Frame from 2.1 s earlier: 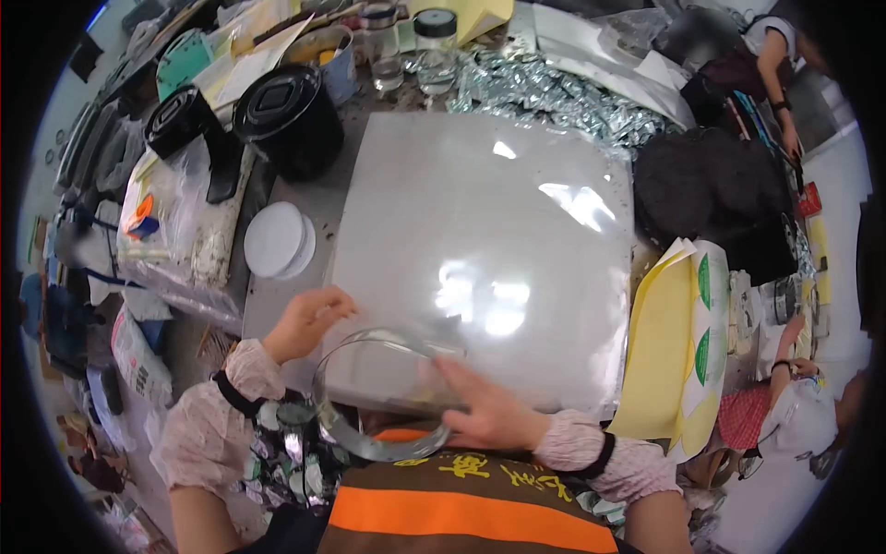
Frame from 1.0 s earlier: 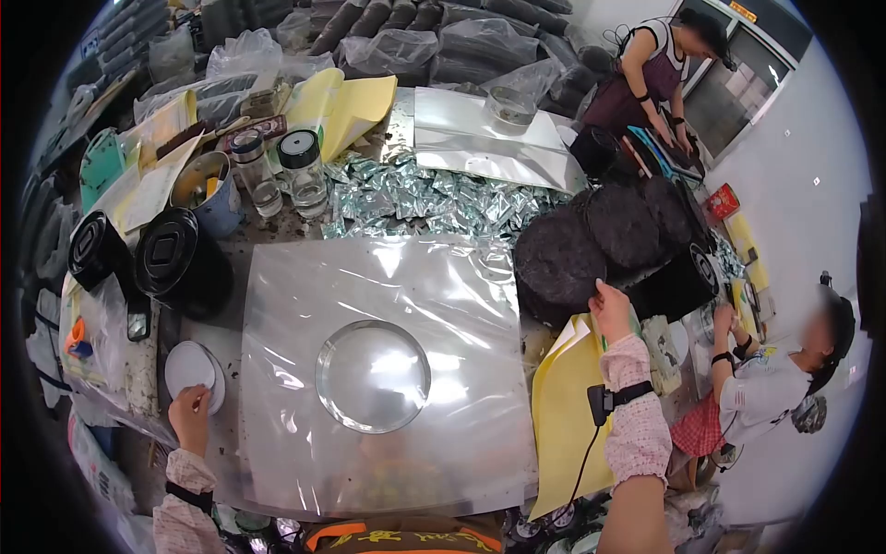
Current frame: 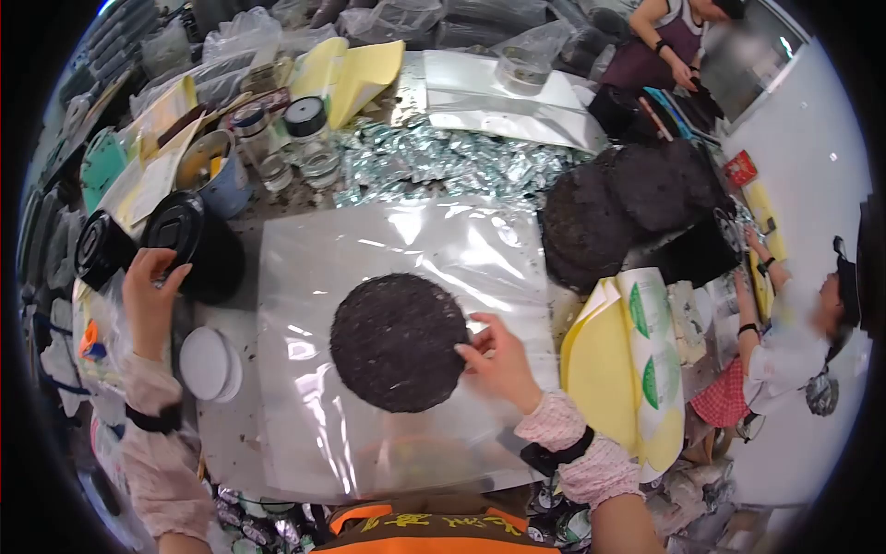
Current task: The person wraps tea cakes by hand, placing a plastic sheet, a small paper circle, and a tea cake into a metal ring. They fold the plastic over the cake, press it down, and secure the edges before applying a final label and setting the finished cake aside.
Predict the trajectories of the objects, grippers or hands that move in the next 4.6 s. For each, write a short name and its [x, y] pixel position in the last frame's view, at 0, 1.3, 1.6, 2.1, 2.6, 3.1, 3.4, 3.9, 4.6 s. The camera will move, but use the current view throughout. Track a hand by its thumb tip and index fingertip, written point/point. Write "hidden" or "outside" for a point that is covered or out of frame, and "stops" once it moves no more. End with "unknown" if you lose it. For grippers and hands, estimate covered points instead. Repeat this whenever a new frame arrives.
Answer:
clear plastic sheet: [404, 346] [404, 346] [404, 346] [404, 346] [404, 346] [404, 346] [400, 346] [404, 348] [426, 337]
dark round tea cake: [586, 222] [550, 217] [529, 236] [396, 347] [397, 346] [398, 347] [396, 348] [394, 353] [393, 356]
black round plastic tray: [172, 233] [403, 344] [396, 346] hidden hidden hidden hidden hidden hidden
left hand: [180, 273]/[173, 267] [433, 389]/[444, 343] [426, 384]/[432, 334] [356, 335]/[337, 296] [364, 344]/[370, 304] [400, 376]/[434, 329] [298, 377]/[281, 365] [384, 424]/[353, 360] [388, 380]/[383, 363]
right hand: [459, 348]/[471, 319] [581, 246]/[583, 227] [568, 258]/[570, 239] [412, 409]/[393, 391] [376, 394]/[366, 330] [384, 393]/[381, 347] [377, 387]/[372, 323] [370, 389]/[370, 326] [542, 350]/[547, 326]

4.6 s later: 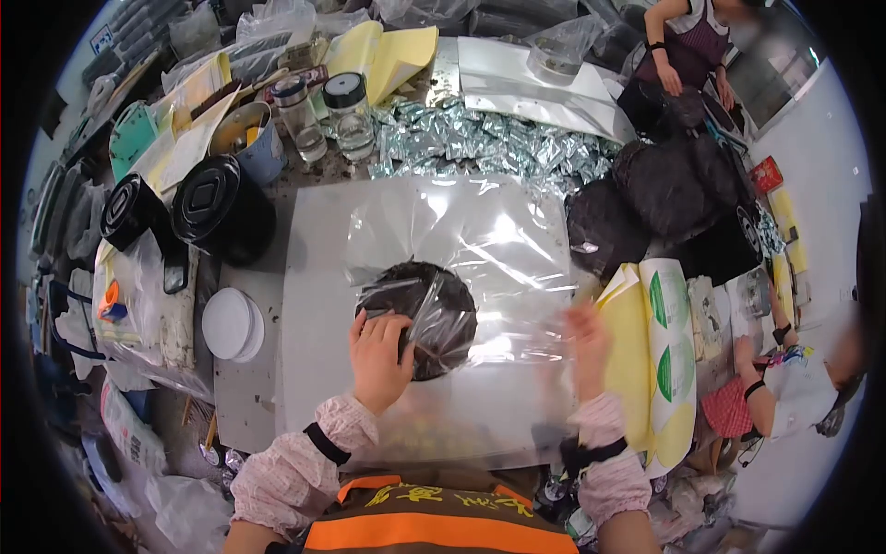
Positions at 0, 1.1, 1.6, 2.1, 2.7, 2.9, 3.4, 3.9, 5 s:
clear plastic sheet: [450, 307] [410, 316] [413, 325] [413, 327] [410, 319] [411, 318] [403, 317] [405, 317] [413, 310]
small foil packet: hidden hidden [536, 178] [558, 167] [430, 314] [444, 315] hidden hidden hidden
round green label: hidden hidden hidden hidden hidden hidden [678, 367] [707, 389] [423, 295]
left hand: [410, 344]/[407, 326] [433, 345]/[421, 288] [438, 341]/[434, 295] [437, 339]/[431, 293] [436, 335]/[424, 291] [434, 339]/[427, 291] [431, 339]/[429, 290] [436, 344]/[427, 293] [401, 314]/[403, 281]
right hand: [563, 325]/[569, 303] [427, 329]/[425, 321] [532, 174]/[540, 174] [547, 159]/[550, 165] [441, 320]/[441, 311] [469, 324]/[469, 319] [668, 383]/[674, 375] [705, 421]/[707, 419] [385, 343]/[378, 290]

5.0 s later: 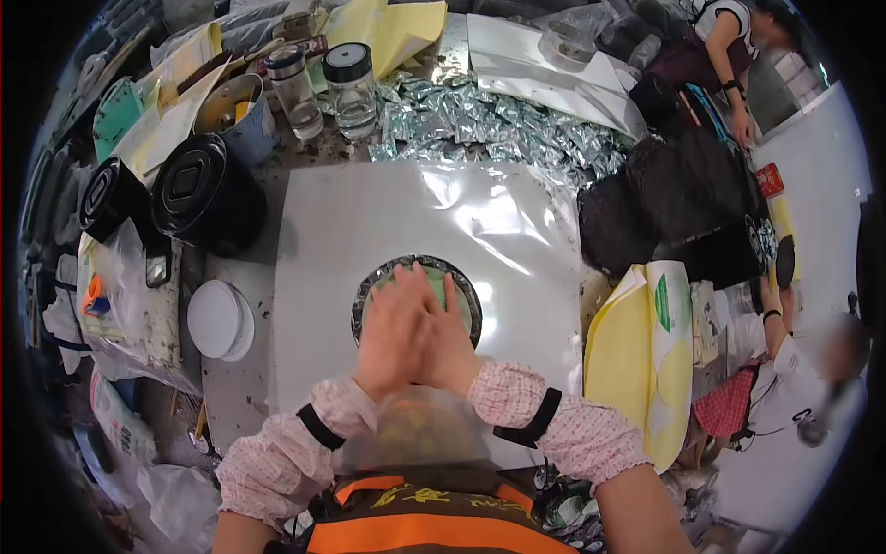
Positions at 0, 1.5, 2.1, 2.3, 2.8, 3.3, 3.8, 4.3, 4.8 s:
metal ring mold: [417, 307] [437, 356] [428, 326] [426, 315] [426, 315] [426, 315] hidden hidden hidden
white paper circle: [215, 319] [215, 319] [215, 319] [215, 319] [211, 313] [422, 310] hidden hidden hidden
dark round tea cake: hidden hidden [622, 233] [622, 233] [625, 220] [506, 255] [435, 312] stops
dark round tea cake: hidden hidden hidden hidden hidden [627, 222] [627, 222] [631, 204] [607, 188]
black round plastic tray: [187, 184] [187, 184] [187, 184] [187, 184] [187, 184] [187, 184] [191, 176] [212, 172] [445, 316]
left hand: [409, 318]/[411, 281] [306, 454]/[301, 445] [309, 424]/[310, 426] [274, 376]/[273, 367] [228, 331]/[226, 331] [421, 377]/[437, 368] [207, 219]/[200, 212] [213, 235]/[212, 230] [471, 352]/[491, 305]
right hand: [388, 347]/[382, 290] [463, 420]/[472, 403] [441, 404]/[455, 377] [477, 432]/[464, 417] [594, 256]/[605, 231] [527, 343]/[523, 327] [561, 303]/[567, 283] [628, 242]/[638, 221] [653, 237]/[657, 215]

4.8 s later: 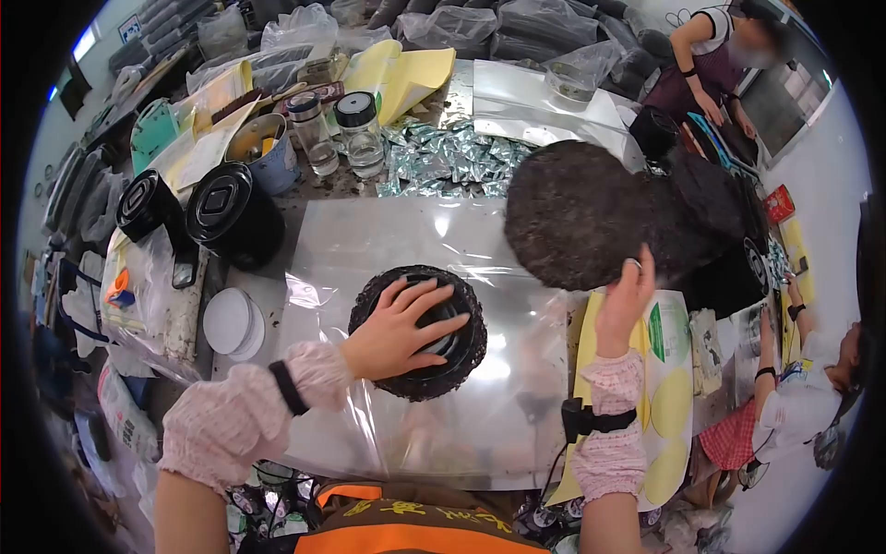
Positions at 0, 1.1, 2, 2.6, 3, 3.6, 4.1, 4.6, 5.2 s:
clear plastic sheet: [424, 335] [424, 335] [407, 338] [416, 346] [428, 353] [440, 336] [413, 341] [407, 344] [404, 347]
dark round tea cake: [577, 215] [414, 328] [412, 333] [410, 338] [400, 343] [407, 338] [399, 331] [410, 329] [419, 330]
left hand: [444, 363]/[462, 320] [393, 329]/[406, 300] [340, 320]/[339, 310] [352, 489]/[365, 478] [416, 413]/[403, 359] [402, 369]/[393, 337] [410, 343]/[409, 326] [431, 369]/[425, 315] [436, 370]/[423, 319]
right hand: [628, 260]/[633, 238] [384, 370]/[390, 313] [384, 365]/[391, 305] [384, 365]/[392, 308] [459, 351]/[468, 326] [460, 368]/[502, 329] [432, 344]/[433, 326] [430, 343]/[429, 334] [567, 247]/[571, 232]

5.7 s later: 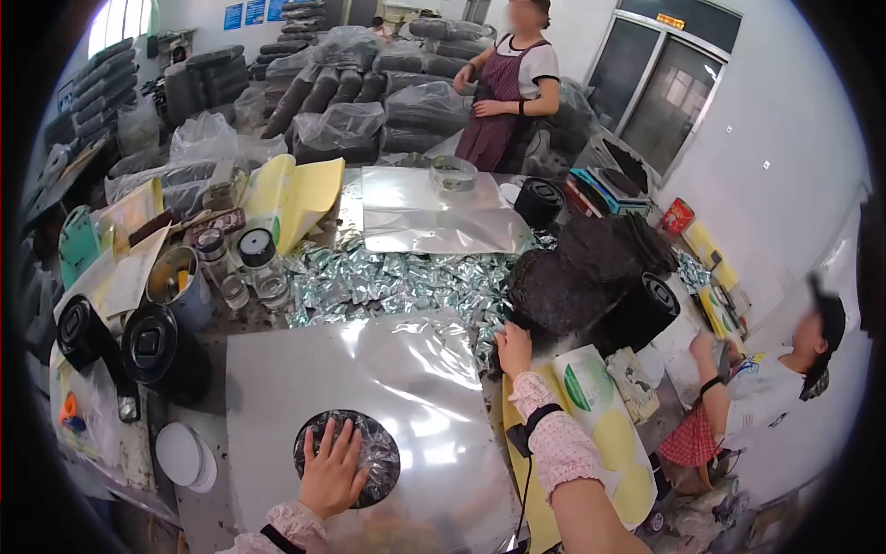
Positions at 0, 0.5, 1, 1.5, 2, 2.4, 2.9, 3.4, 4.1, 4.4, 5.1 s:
metal ring mold: hidden hidden hidden hidden hidden hidden hidden [355, 495] [363, 478] [367, 499] [340, 452]
clear plastic sheet: [346, 457] [343, 458] [347, 456] [349, 457] [329, 454] [304, 449] [343, 455] [334, 458] hidden hidden hidden
clear plastic sheet: hidden hidden hidden hidden hidden hidden hidden hidden [329, 464] [343, 460] [361, 447]
dark round tea cake: [346, 457] [343, 458] [347, 456] [349, 457] [329, 454] [328, 455] [343, 455] [334, 458] hidden hidden hidden
small foil packet: [500, 330] [357, 442] [366, 453] [366, 453] hidden hidden hidden hidden hidden hidden hidden
round green label: hidden hidden [566, 390] [580, 380] [356, 458] [335, 455] [325, 454] [319, 473] hidden hidden hidden
yellow label backing sheet: [588, 429] [588, 429] [588, 429] [573, 438] stops
left hand: [367, 473]/[356, 437] [352, 468]/[335, 425] [373, 477]/[355, 434] [372, 476]/[354, 433] [369, 479]/[366, 446] [373, 483]/[371, 450] [326, 445]/[322, 418] [346, 510]/[342, 486] outside outside [234, 500]/[234, 495]
right hand: [495, 334]/[501, 332] [349, 468]/[343, 454] [411, 451]/[408, 446] [580, 394]/[582, 390] [385, 491]/[389, 447] [357, 443]/[356, 406] [330, 456]/[331, 420] [389, 464]/[377, 452] [394, 494]/[398, 465] [404, 547]/[412, 531] outside

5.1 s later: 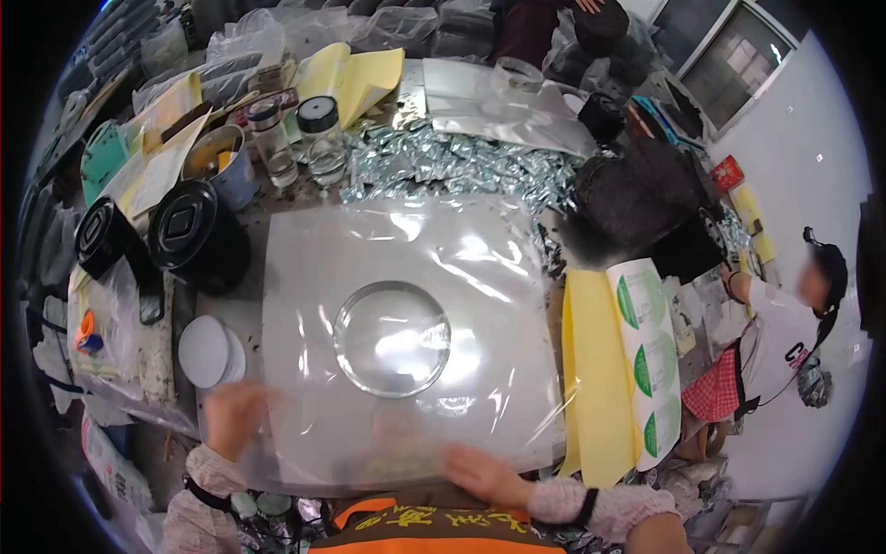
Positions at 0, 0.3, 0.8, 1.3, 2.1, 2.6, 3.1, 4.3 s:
dark round tea cake: hidden [622, 190] [621, 192] [532, 202] [534, 197] [534, 197] [543, 191] [459, 307]
dark round tea cake: hidden hidden hidden [628, 188] [411, 309] [395, 338] stops
black round plastic tray: [183, 224] [183, 224] [183, 224] [183, 224] [183, 224] [184, 220] [182, 218] [391, 337]
left hand: [264, 400]/[264, 394] [221, 366]/[216, 359] [218, 364]/[214, 364] [218, 366]/[217, 363] [371, 396]/[371, 389] [196, 253]/[191, 253] [191, 252]/[189, 246] [414, 362]/[416, 326]
right hand: [462, 481]/[443, 465] [614, 335]/[615, 326] [646, 214]/[640, 217] [555, 223]/[552, 223] [472, 312]/[464, 309] [486, 305]/[497, 282] [576, 222]/[577, 220] [477, 292]/[462, 271]

